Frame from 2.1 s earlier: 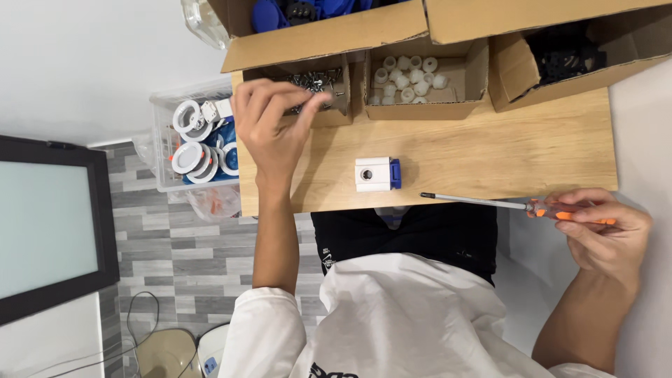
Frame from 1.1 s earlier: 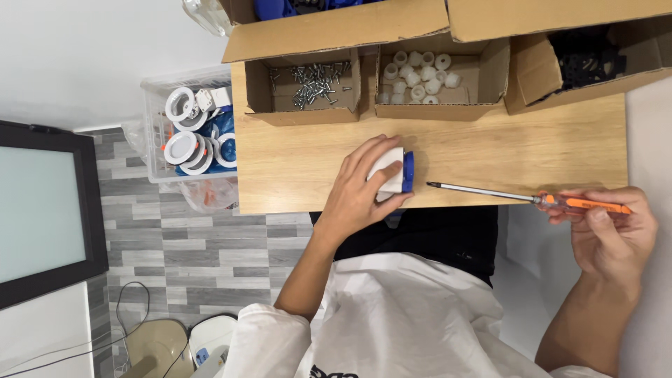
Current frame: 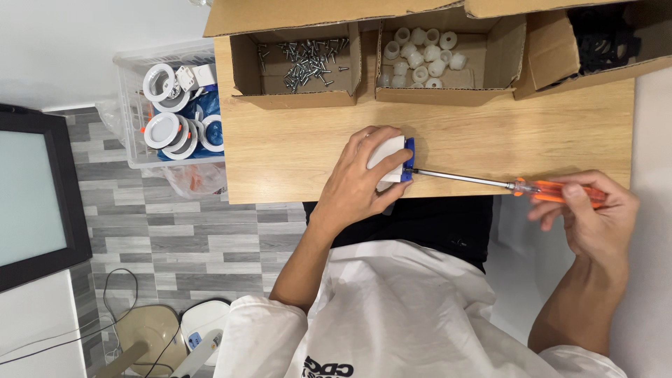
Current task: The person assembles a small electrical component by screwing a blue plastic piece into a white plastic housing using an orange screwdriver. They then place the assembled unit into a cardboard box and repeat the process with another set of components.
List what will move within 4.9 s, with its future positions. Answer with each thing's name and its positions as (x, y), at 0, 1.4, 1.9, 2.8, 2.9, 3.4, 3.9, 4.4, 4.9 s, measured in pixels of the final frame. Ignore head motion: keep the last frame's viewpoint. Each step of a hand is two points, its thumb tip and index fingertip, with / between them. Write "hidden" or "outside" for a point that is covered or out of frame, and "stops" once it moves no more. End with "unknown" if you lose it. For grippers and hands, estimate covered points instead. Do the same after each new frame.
right hand: (566, 182)/(551, 189) (554, 177)/(541, 176) (550, 189)/(541, 175) (545, 193)/(549, 182) (542, 198)/(554, 185) (544, 191)/(549, 179) (547, 185)/(541, 180) (549, 193)/(542, 179) (541, 207)/(554, 187)

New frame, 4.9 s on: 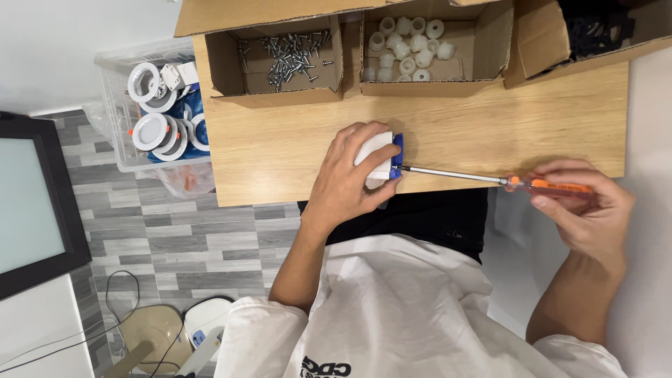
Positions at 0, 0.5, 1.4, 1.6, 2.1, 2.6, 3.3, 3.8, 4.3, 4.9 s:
small silver screw: (398, 167) (397, 168) (398, 170) (397, 170) (381, 177) (365, 169) hidden hidden hidden hidden
left hand: (399, 172)/(395, 149) (399, 173)/(396, 149) (399, 173)/(396, 150) (404, 178)/(397, 151) (348, 187)/(350, 153) (350, 174)/(342, 172) (330, 97)/(333, 95) (417, 176)/(399, 136) (416, 175)/(400, 153) (411, 171)/(403, 155)
right hand: (536, 199)/(549, 178) (533, 196)/(548, 179) (539, 190)/(534, 177) (538, 200)/(551, 182) (535, 200)/(544, 183) (539, 196)/(548, 179) (558, 195)/(562, 183) (566, 189)/(564, 174) (587, 192)/(579, 181) (577, 190)/(568, 179)

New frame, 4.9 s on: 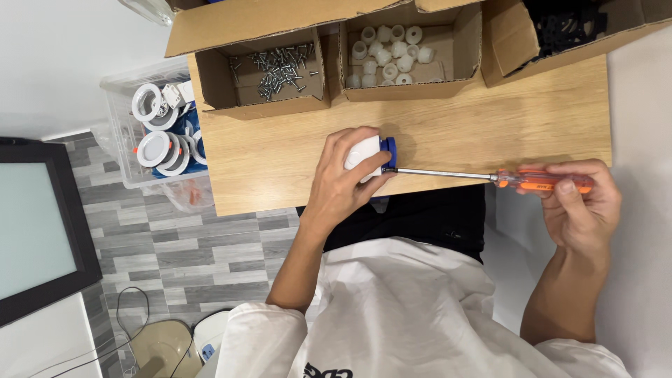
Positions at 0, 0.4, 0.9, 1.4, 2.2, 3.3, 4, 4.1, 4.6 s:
left hand: (396, 170)/(387, 155) (392, 172)/(388, 159) (391, 171)/(387, 159) (389, 170)/(386, 159) (389, 170)/(386, 158) (387, 169)/(386, 158) (387, 170)/(386, 158) (387, 169)/(386, 159) (380, 176)/(385, 160)
right hand: (563, 181)/(554, 171) (538, 188)/(529, 176) (526, 206)/(530, 182) (529, 196)/(539, 178) (533, 190)/(531, 170) (525, 201)/(537, 175) (531, 186)/(524, 173) (529, 187)/(526, 176) (535, 183)/(523, 178)

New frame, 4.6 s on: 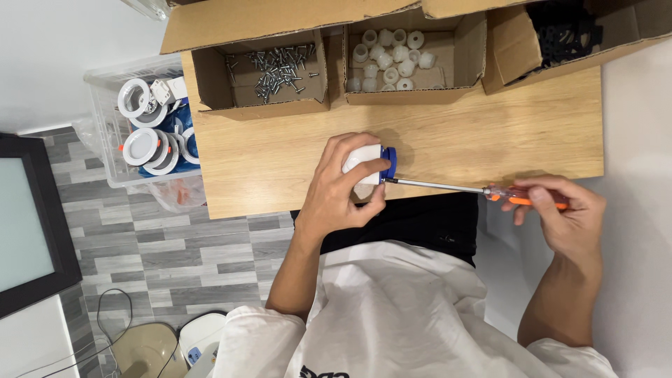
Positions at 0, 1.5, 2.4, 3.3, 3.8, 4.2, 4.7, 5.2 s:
orange-handled screwdriver: (484, 191) (492, 182) (516, 192) (526, 172) (517, 163) (513, 169) (500, 178) (492, 182)
left hand: (381, 181)/(387, 165) (381, 180)/(386, 168) (390, 186)/(389, 192) (286, 83)/(259, 99) (397, 192)/(373, 141) (398, 185)/(381, 153) (400, 188)/(385, 167) (397, 187)/(389, 169)
right hand: (532, 190)/(520, 184) (528, 195)/(538, 186) (550, 217)/(565, 202) (561, 192)/(581, 181) (561, 187)/(573, 172) (569, 184)/(573, 174) (555, 189)/(558, 179) (546, 191)/(549, 180)

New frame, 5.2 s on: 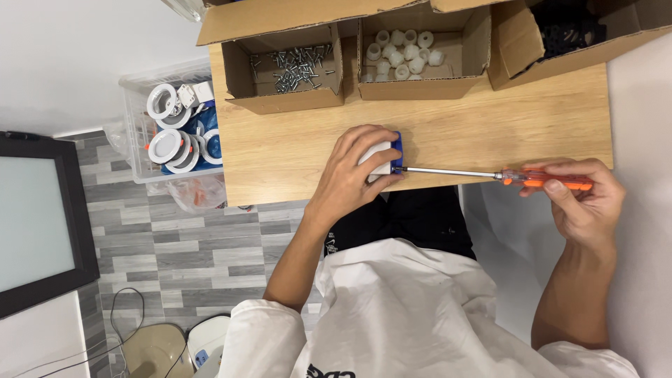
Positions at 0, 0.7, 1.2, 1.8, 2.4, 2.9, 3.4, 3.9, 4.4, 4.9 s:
left hand: (404, 174)/(397, 155) (403, 171)/(400, 157) (401, 170)/(400, 156) (400, 170)/(401, 157) (394, 167)/(404, 157) stops
right hand: (550, 182)/(553, 172) (532, 187)/(531, 171) (538, 169)/(521, 169) (533, 182)/(534, 157) (529, 187)/(532, 165) (525, 190)/(540, 176) (529, 177)/(538, 161) (536, 170)/(532, 164) (530, 184)/(540, 158) (540, 186)/(550, 171)

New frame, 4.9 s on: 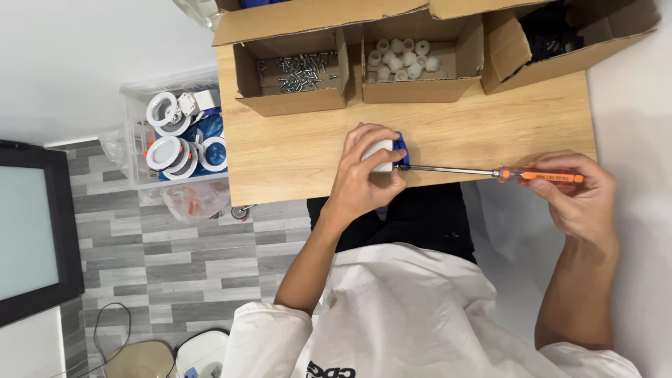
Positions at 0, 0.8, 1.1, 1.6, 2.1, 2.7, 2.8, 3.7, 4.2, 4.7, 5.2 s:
orange-handled screwdriver: (495, 173) (509, 169) (527, 152) (488, 133) (475, 129) (471, 134) stops
white plastic housing: (378, 155) (377, 152) (376, 154) (375, 153) (375, 153) (381, 155) (380, 157) (353, 152) stops
blue plastic socket piece with black core: (401, 151) (399, 152) (394, 147) (399, 151) (399, 151) (400, 149) (401, 151) (419, 160) (426, 158) (440, 149) (438, 149)
thin black gasket: hidden hidden hidden hidden hidden hidden hidden (419, 158) (423, 159) (441, 118) (614, 15)
small silver screw: (397, 166) (402, 159) (370, 131) (300, 70) hidden hidden hidden hidden hidden hidden hidden
left hand: (394, 166)/(402, 157) (398, 167)/(394, 172) (398, 164)/(393, 169) (306, 74)/(297, 70) (372, 116)/(344, 105) (396, 147)/(392, 129) (392, 144)/(392, 129) (405, 144)/(415, 134) (413, 143)/(418, 138) (434, 117)/(436, 113) (592, 6)/(569, 12)
right hand: (532, 183)/(540, 168) (555, 179)/(553, 175) (574, 161)/(574, 154) (525, 136)/(525, 133) (505, 137)/(511, 127) (402, 176)/(408, 125) (397, 173)/(400, 124) (405, 176)/(420, 136) (417, 177)/(439, 132) (429, 167)/(462, 121) (433, 171)/(459, 123)

